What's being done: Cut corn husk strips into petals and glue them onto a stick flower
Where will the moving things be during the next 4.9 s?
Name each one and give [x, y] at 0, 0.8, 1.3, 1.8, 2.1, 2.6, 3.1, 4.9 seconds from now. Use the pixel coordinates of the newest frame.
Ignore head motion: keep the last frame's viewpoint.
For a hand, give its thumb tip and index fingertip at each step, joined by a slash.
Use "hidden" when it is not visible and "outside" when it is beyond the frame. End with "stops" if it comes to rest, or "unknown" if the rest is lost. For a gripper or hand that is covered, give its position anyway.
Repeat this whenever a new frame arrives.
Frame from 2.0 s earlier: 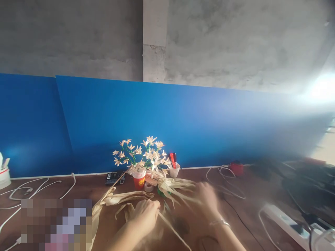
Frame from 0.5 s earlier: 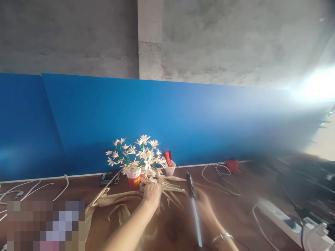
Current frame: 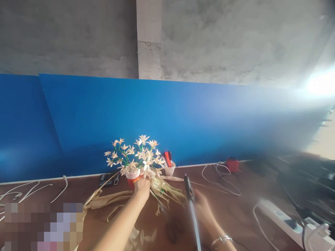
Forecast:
black hot glue gun: [188, 188] [209, 184] [202, 194] [197, 202] [196, 204] [194, 211] stops
thin corn husk strip: hidden [210, 238] [177, 206] [173, 219] [169, 230] outside [140, 212] [109, 192]
right hand: [188, 200]/[185, 196] [201, 195]/[199, 192] unknown

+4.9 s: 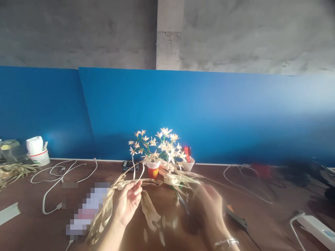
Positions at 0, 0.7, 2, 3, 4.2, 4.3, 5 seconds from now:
thin corn husk strip: [135, 177] [159, 199] [172, 209] [175, 205] hidden hidden [165, 207]
left hand: [137, 184]/[137, 184] [163, 200]/[158, 203] [175, 216]/[178, 226] [165, 198]/[168, 214] [174, 223]/[180, 224] [171, 217]/[176, 220] [170, 205]/[163, 211]

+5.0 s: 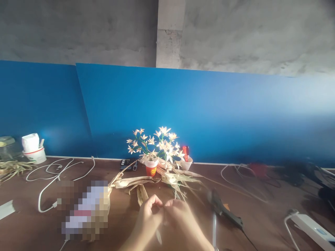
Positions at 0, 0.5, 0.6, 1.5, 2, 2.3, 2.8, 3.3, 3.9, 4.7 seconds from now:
thin corn husk strip: [163, 206] [164, 200] [164, 200] [161, 200] [159, 198] [165, 199] [164, 200] [163, 201] [164, 208] hidden
wide corn husk piece: [142, 195] [142, 195] [142, 195] [142, 195] [142, 195] [142, 195] [142, 195] [142, 195] [142, 195] [135, 198]
left hand: [167, 204]/[161, 210] [167, 203]/[168, 212] [167, 202]/[166, 212] [159, 193]/[157, 207] [154, 191]/[151, 205] [156, 202]/[163, 187] [163, 196]/[164, 203] [166, 200]/[165, 208] [170, 205]/[171, 214] [146, 201]/[149, 208]
right hand: [164, 207]/[166, 214] [165, 200]/[167, 207] [164, 201]/[166, 208] [171, 203]/[166, 204] [173, 202]/[167, 202] [171, 204]/[167, 205] [162, 203]/[159, 209] [167, 204]/[162, 201] [172, 204]/[172, 210] unknown

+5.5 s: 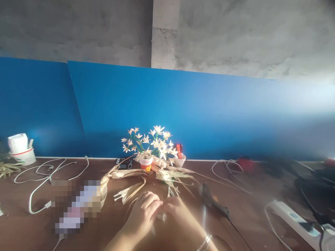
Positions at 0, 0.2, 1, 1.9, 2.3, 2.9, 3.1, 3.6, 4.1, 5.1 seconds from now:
thin wooden stick: hidden hidden [203, 161] [149, 191] [165, 178] [153, 191] [150, 191] [168, 182] [163, 185] [152, 193]
small corn husk petal: hidden hidden [170, 186] [159, 189] [155, 191] [154, 197] [155, 197] [158, 196] [152, 201] hidden
left hand: [156, 206]/[163, 205] [157, 208]/[162, 209] [171, 189]/[171, 193] [156, 196]/[156, 201] [157, 193]/[154, 206] [158, 197]/[161, 205] [157, 196]/[158, 206] [157, 195]/[155, 210] [148, 201]/[150, 204] [157, 198]/[158, 203]
right hand: [161, 209]/[164, 216] [169, 203]/[170, 211] [210, 171]/[205, 171] [162, 215]/[154, 192] [172, 190]/[167, 181] [159, 199]/[151, 200] [161, 207]/[152, 194] [176, 198]/[167, 183] unknown

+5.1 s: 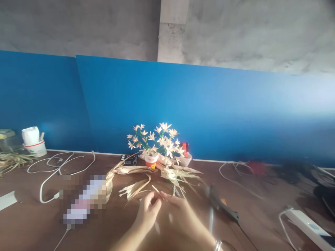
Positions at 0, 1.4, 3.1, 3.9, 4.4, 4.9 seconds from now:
thin wooden stick: [157, 191] [170, 188] hidden [165, 190] [164, 191] [159, 191]
small corn husk petal: [171, 218] [171, 218] [171, 218] [171, 218] [160, 213] [161, 200]
left hand: [162, 197]/[163, 202] [173, 242]/[170, 242] [163, 198]/[163, 205] [149, 198]/[153, 201] [161, 213]/[158, 213] [162, 197]/[164, 200]
right hand: [166, 203]/[158, 196] [180, 200]/[168, 189] unknown

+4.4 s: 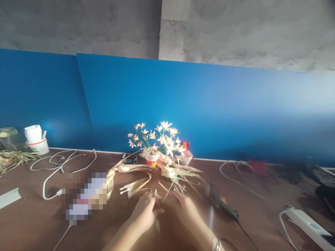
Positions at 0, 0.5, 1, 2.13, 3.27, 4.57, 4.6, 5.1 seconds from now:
thin wooden stick: [165, 189] [160, 189] [156, 189] [164, 188] [161, 191] [170, 183] [170, 183] [161, 192]
small corn husk petal: [160, 211] [162, 197] hidden [162, 208] hidden hidden hidden hidden
small corn husk petal: [158, 224] [158, 224] [158, 224] [157, 221] [162, 198] hidden hidden hidden
left hand: [161, 210]/[159, 210] [162, 195]/[164, 198] [160, 195]/[161, 206] [159, 220]/[157, 219] [164, 196]/[167, 205] [158, 224]/[158, 223] [158, 225]/[158, 224] [165, 202]/[164, 202]
right hand: [175, 200]/[167, 194] [168, 199]/[161, 196] [165, 202]/[158, 195] [173, 200]/[166, 188] [168, 199]/[162, 198] [180, 197]/[172, 184] [180, 197]/[172, 184] [165, 204]/[167, 211]

